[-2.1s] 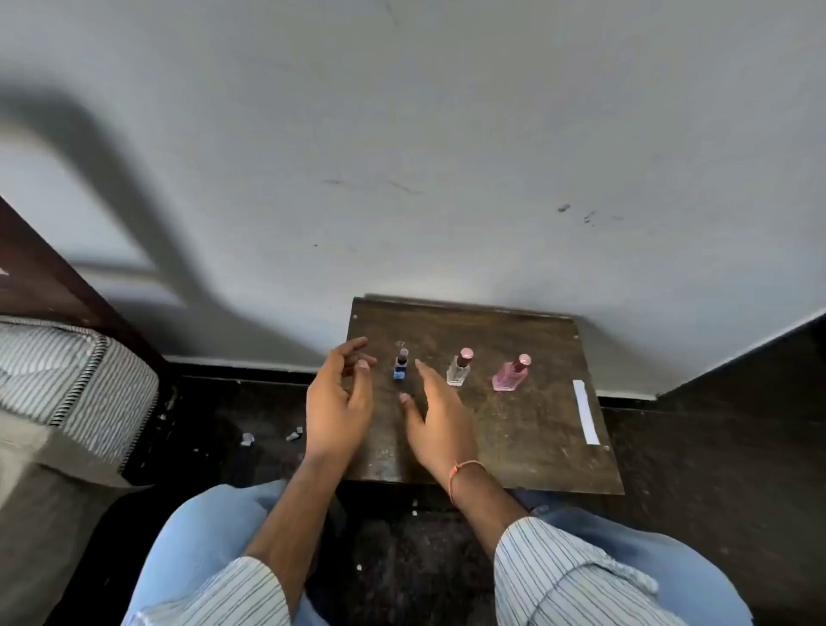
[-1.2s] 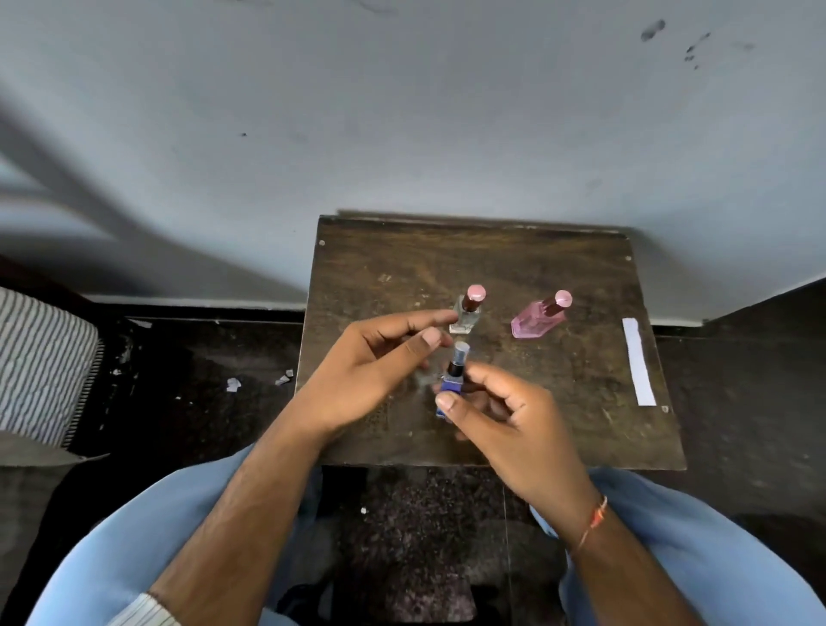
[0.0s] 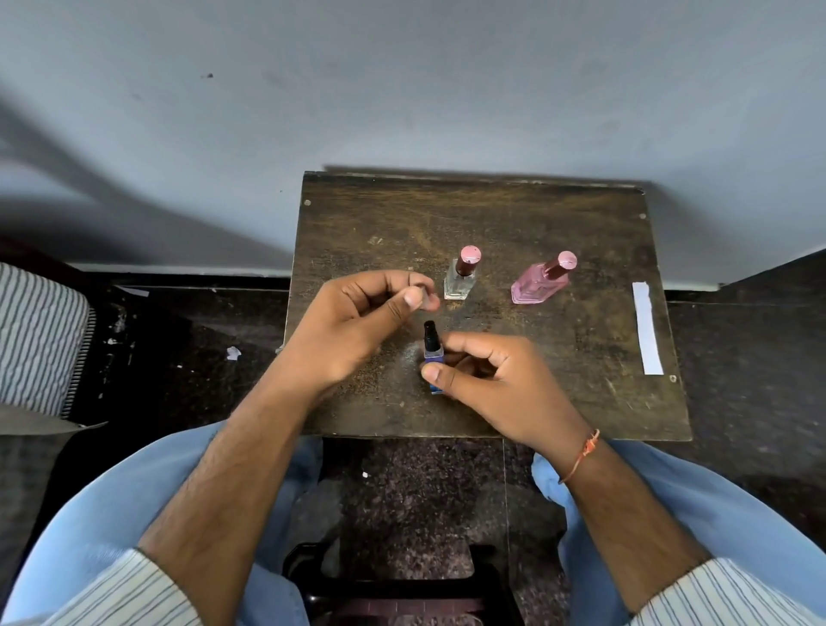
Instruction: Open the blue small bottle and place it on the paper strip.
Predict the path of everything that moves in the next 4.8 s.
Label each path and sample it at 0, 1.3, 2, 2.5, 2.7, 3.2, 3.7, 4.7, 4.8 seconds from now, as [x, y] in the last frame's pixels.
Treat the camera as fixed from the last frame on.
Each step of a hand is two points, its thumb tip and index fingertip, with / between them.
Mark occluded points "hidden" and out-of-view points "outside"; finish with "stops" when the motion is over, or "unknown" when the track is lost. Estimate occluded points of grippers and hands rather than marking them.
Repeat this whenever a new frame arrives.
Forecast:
small blue spray bottle: [434, 354] [467, 345] [469, 348] stops
small clear plastic cap: [425, 296] [383, 300] [381, 300] hidden hidden hidden [386, 302] hidden hidden
white paper strip: [647, 328] [647, 328] [647, 328] [647, 328] [647, 328] [647, 328] [644, 320] [671, 292] [668, 277]
left hand: [414, 299]/[430, 298] [381, 298]/[391, 284] [384, 308]/[389, 282] [457, 332]/[422, 258] [467, 337]/[412, 249] [456, 322]/[389, 238] [420, 290]/[398, 235] [402, 267]/[400, 230] [411, 263]/[413, 240]
right hand: [431, 369]/[427, 352] [464, 361]/[460, 330] [466, 367]/[462, 330] [507, 367]/[507, 326] [563, 340]/[566, 317] [651, 336]/[684, 321] [638, 327]/[669, 325] [666, 305]/[674, 302] [660, 297]/[668, 291]

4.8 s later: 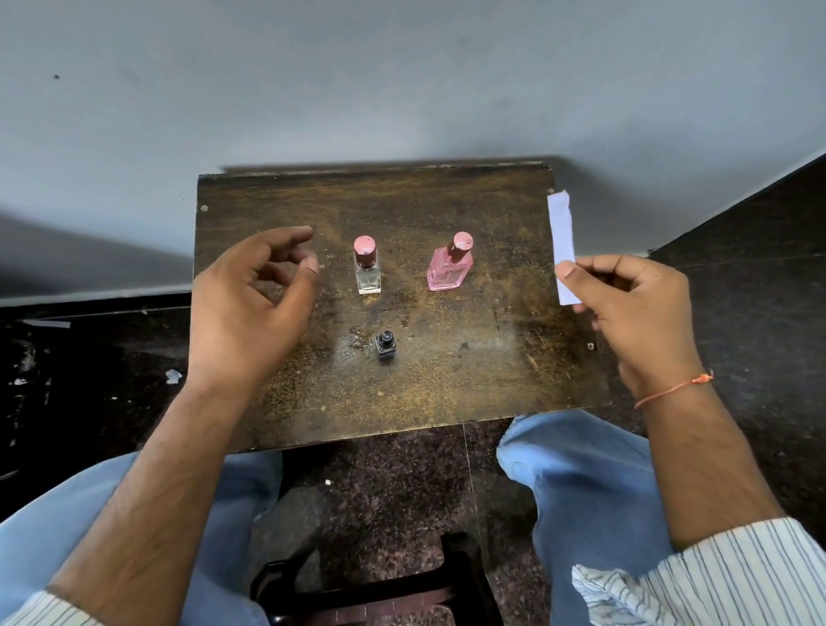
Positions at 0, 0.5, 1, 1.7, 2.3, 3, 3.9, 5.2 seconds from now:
white paper strip: [564, 248] [395, 283] [370, 286] [354, 289] [359, 292] [358, 294] [365, 335] [385, 346]
left hand: [306, 261]/[307, 236] [384, 306]/[388, 287] [374, 310]/[387, 299] [365, 302]/[377, 294] [364, 305]/[363, 304] [354, 294]/[348, 289] [354, 291]/[365, 266] [353, 281]/[354, 278]
right hand: [564, 268]/[571, 261] [431, 302]/[427, 286] [409, 309]/[410, 286] [398, 308]/[396, 289] [377, 318]/[387, 276] [375, 313]/[380, 287] [366, 320]/[365, 301] [366, 326]/[369, 337]

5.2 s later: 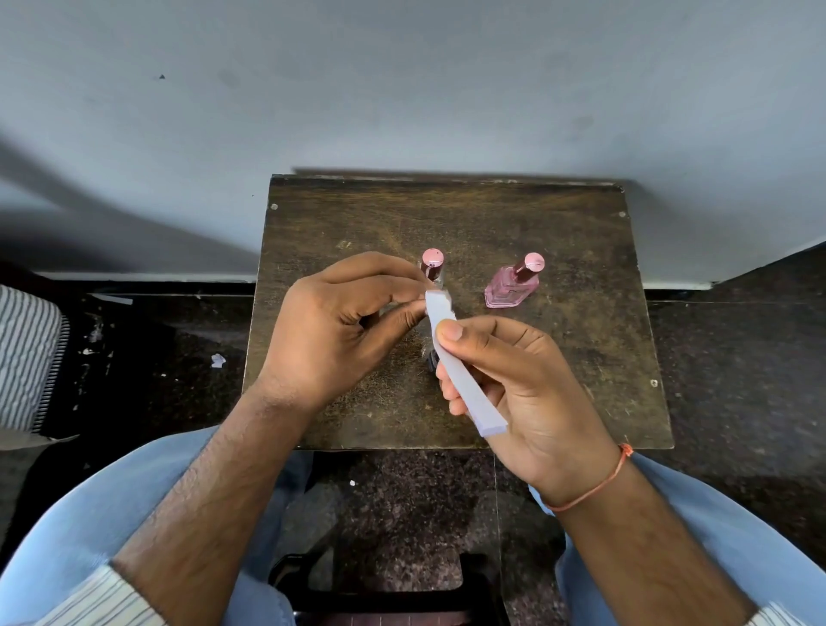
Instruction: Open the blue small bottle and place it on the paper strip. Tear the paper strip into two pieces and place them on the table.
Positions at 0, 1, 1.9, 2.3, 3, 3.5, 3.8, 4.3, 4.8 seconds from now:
small blue spray bottle: [439, 361] [439, 361] [439, 361] [441, 356] [475, 345] [462, 349] [467, 337] [459, 345] [459, 355]
white paper strip: [461, 368] [618, 326] [617, 335] stops
white paper strip: hidden [405, 322] [396, 331] [405, 342] [414, 353] stops
left hand: [420, 293]/[421, 290] [403, 294]/[403, 286] [401, 298]/[381, 291] [407, 305]/[411, 286] [419, 342]/[427, 285] [406, 349]/[414, 293] [408, 348]/[414, 294] [411, 348]/[419, 294] [410, 354]/[421, 296]
right hand: [439, 344]/[439, 355] [621, 306]/[622, 306] [502, 365]/[508, 335] [440, 370]/[436, 340] [467, 330]/[441, 318] [454, 326]/[426, 322] [439, 343]/[435, 322] [442, 343]/[426, 317] [436, 359]/[427, 343]

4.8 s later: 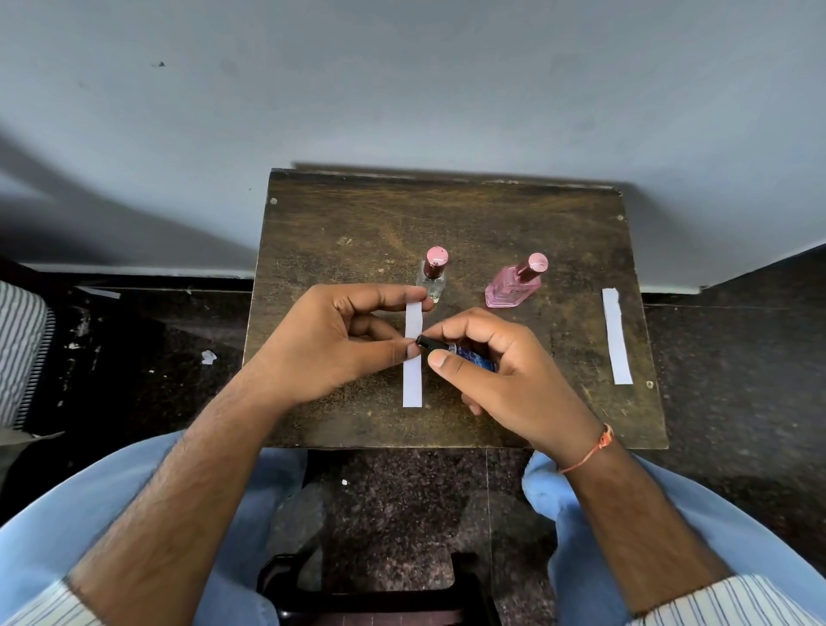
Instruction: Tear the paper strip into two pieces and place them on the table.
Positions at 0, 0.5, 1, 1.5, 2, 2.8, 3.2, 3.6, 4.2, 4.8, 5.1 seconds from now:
small blue spray bottle: [462, 354] [480, 349] [471, 348] [478, 347] [485, 345] [489, 345] [488, 347] [481, 346] [472, 344] [472, 338] [478, 340]
left hand: [412, 352]/[425, 295] [409, 358]/[423, 297] [412, 358]/[425, 294] [420, 360]/[432, 296] [426, 369]/[442, 302] [427, 366]/[442, 298] [425, 367]/[441, 300] [424, 366]/[438, 299] [413, 361]/[427, 296] stops
right hand: [438, 358]/[429, 341] [477, 297]/[434, 345] [466, 310]/[445, 328] [467, 297]/[462, 357] [456, 321]/[460, 326] [454, 317]/[458, 314] [454, 318]/[455, 317] [455, 317]/[455, 316] [455, 348]/[456, 340] [472, 349]/[472, 328] [477, 353]/[475, 327]

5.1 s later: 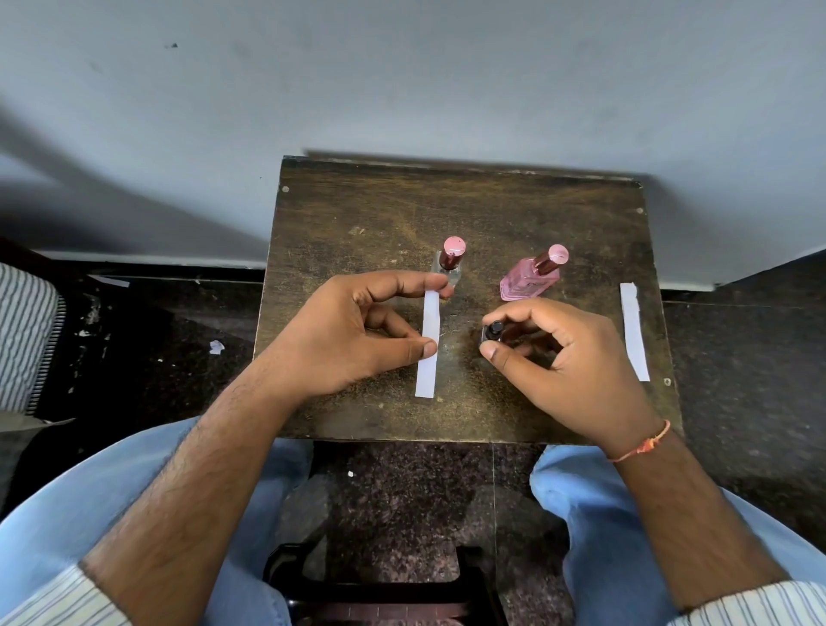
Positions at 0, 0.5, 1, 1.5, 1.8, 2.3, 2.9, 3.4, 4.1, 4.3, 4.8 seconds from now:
small blue spray bottle: [493, 333] [493, 334] [493, 334] [493, 334] [493, 334] [493, 334] [493, 334] [493, 334] [493, 334] [494, 335] [470, 338]
small clear plastic cap: hidden hidden [358, 296] [358, 296] [358, 296] [350, 289] [339, 272] [340, 271] [409, 293] [446, 321] [444, 318]
white paper strip: [429, 343] [424, 346] [396, 334] [384, 331] [385, 325] [369, 328] [368, 328] [368, 328] [369, 352] stops
left hand: [426, 352]/[440, 285] [423, 355]/[438, 287] [394, 345]/[402, 272] [389, 330]/[384, 249] [353, 279]/[350, 227] [352, 291]/[358, 274] [344, 275]/[344, 266] [343, 273]/[343, 267] [411, 300]/[411, 296] [441, 333]/[445, 317] [434, 331]/[440, 308]
right hand: [491, 346]/[490, 320] [497, 336]/[516, 300] [400, 362]/[412, 343] [389, 349]/[393, 319] [383, 339]/[388, 307] [369, 338]/[373, 307] [368, 334]/[365, 307] [359, 340]/[359, 305] [495, 366]/[525, 370] [493, 359]/[515, 326] [465, 356]/[471, 332]

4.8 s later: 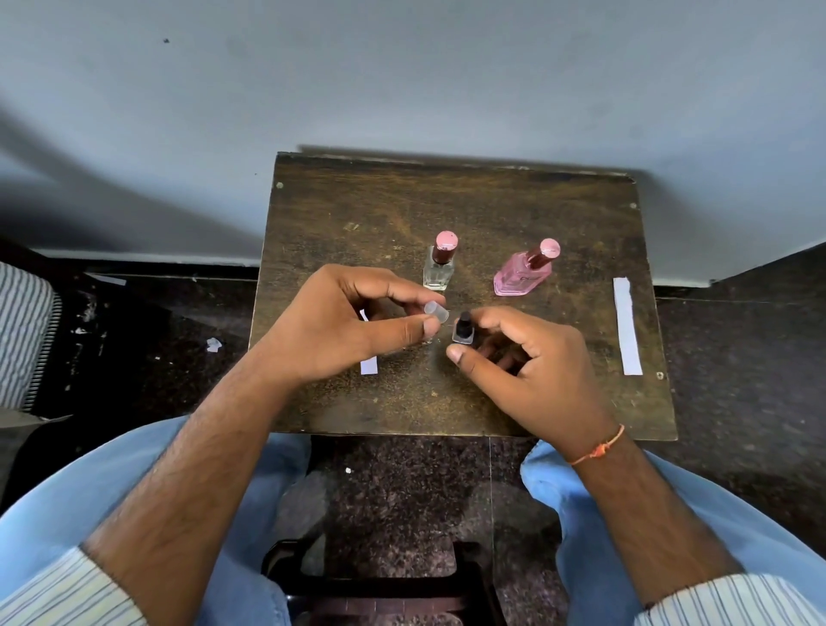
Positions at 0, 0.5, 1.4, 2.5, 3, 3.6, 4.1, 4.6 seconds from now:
small blue spray bottle: [463, 332] [454, 339] [417, 305] [365, 279] stops
small clear plastic cap: [436, 311] [430, 319] [408, 283] [368, 262] stops
left hand: [427, 325]/[433, 302] [421, 335]/[430, 310] [399, 328]/[410, 279] [365, 346]/[355, 282] [367, 340]/[356, 282] [356, 293]/[322, 327] [444, 373]/[401, 386] [475, 378]/[436, 389]
right hand: [459, 350]/[464, 327] [452, 350]/[452, 324] [423, 323]/[429, 293] [378, 285]/[378, 257] [374, 298]/[375, 251] [407, 320]/[409, 292] [482, 331]/[489, 325] [610, 325]/[653, 294]

